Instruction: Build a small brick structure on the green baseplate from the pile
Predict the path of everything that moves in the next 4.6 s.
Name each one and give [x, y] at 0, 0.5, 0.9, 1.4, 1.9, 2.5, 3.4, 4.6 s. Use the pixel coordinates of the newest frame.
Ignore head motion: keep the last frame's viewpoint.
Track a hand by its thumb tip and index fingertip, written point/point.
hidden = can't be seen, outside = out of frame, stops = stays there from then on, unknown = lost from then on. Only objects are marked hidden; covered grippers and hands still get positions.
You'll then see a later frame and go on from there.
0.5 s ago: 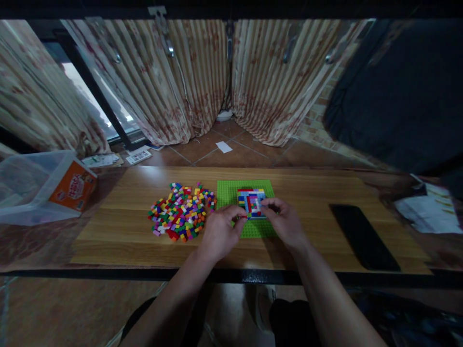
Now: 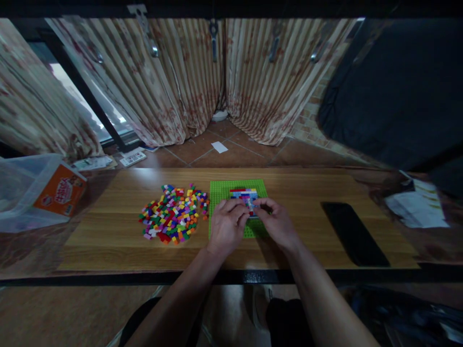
left hand: [248, 213]/[250, 215] [246, 215]/[248, 211] [245, 217]/[249, 211] [244, 217]/[247, 208] [194, 209]/[204, 206] [204, 218]/[208, 221] [244, 217]/[248, 214] [243, 215]/[248, 199]

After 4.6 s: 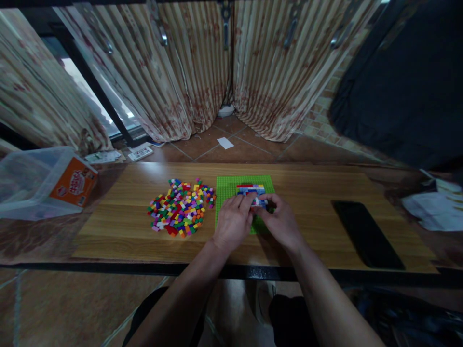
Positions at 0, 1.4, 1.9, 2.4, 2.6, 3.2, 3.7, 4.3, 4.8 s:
left hand: [249, 211]/[256, 195] [209, 206]/[210, 202] [214, 202]/[222, 201] [247, 212]/[251, 213] [251, 212]/[253, 213] [248, 211]/[250, 205] [246, 212]/[249, 203] [243, 214]/[249, 201] [213, 199]/[216, 194]

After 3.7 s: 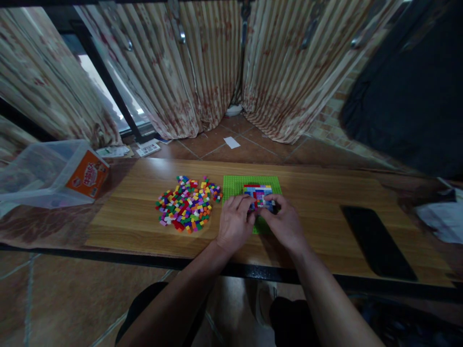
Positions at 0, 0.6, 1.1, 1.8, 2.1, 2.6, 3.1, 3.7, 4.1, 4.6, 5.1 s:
left hand: [252, 212]/[256, 203] [250, 213]/[257, 200] [220, 197]/[223, 192] [215, 195]/[218, 196] [232, 199]/[237, 198] [244, 214]/[253, 211] [247, 215]/[250, 211] [246, 213]/[246, 201] [245, 213]/[244, 198] stops

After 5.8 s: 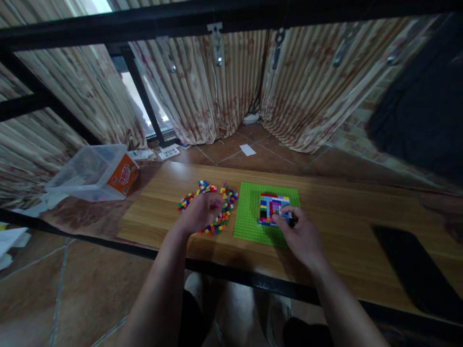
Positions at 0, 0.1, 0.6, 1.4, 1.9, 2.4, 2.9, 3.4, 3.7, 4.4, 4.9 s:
small pale brick: hidden hidden hidden hidden hidden [256, 211] [266, 222] [267, 220] [266, 220] [265, 219] hidden
left hand: [220, 211]/[225, 209] [215, 212]/[221, 212] [205, 214]/[214, 214] [214, 216]/[218, 219] [216, 216]/[219, 220] [252, 215]/[257, 218] [265, 222]/[269, 224] [265, 221]/[269, 221] stops

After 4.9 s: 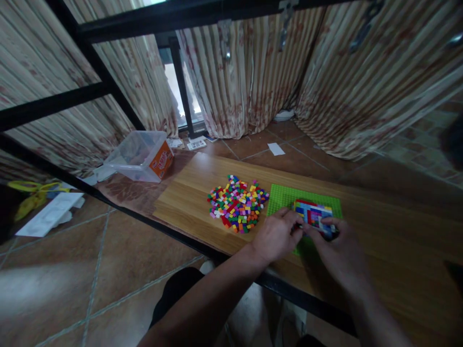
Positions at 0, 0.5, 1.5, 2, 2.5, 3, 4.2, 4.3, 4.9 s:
small pink brick: hidden hidden hidden [273, 216] [280, 217] [287, 219] hidden hidden hidden
left hand: [301, 230]/[304, 228] [297, 231]/[304, 223] [234, 209]/[236, 212] [274, 218]/[277, 221] [262, 210]/[264, 212] [285, 221]/[291, 226] [292, 224]/[300, 215] [293, 224]/[300, 214] [293, 224]/[302, 208]
right hand: [306, 224]/[319, 224] [305, 224]/[319, 224] [317, 220]/[322, 220] [330, 216]/[326, 216] [324, 218]/[321, 218] [324, 220]/[322, 218] [305, 221]/[321, 208] stops

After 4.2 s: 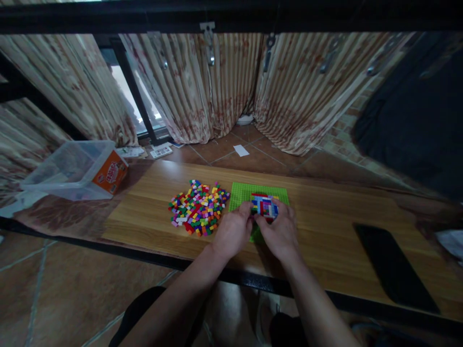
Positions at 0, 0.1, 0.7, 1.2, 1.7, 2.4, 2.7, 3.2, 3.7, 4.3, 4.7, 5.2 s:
green baseplate with multicolored brick structure: [260, 211] [260, 211] [260, 211] [260, 211] [261, 212] [279, 226] [273, 222] [264, 221] [255, 222] stops
left hand: [249, 218]/[255, 209] [249, 218]/[254, 208] [249, 218]/[256, 202] [248, 218]/[257, 200] [250, 223]/[254, 204] [265, 223]/[266, 207] [256, 215]/[261, 204] [244, 210]/[249, 205] [195, 195]/[204, 192] [200, 205]/[207, 204] [227, 206]/[230, 207] [225, 207]/[229, 209]
right hand: [259, 214]/[271, 200] [259, 214]/[271, 200] [258, 214]/[269, 200] [257, 214]/[268, 200] [278, 197]/[275, 190] [300, 199]/[291, 208] [287, 203]/[283, 216] [281, 200]/[278, 207] [254, 206]/[255, 199] [250, 208]/[252, 202] [267, 197]/[265, 198] [266, 199]/[263, 200]

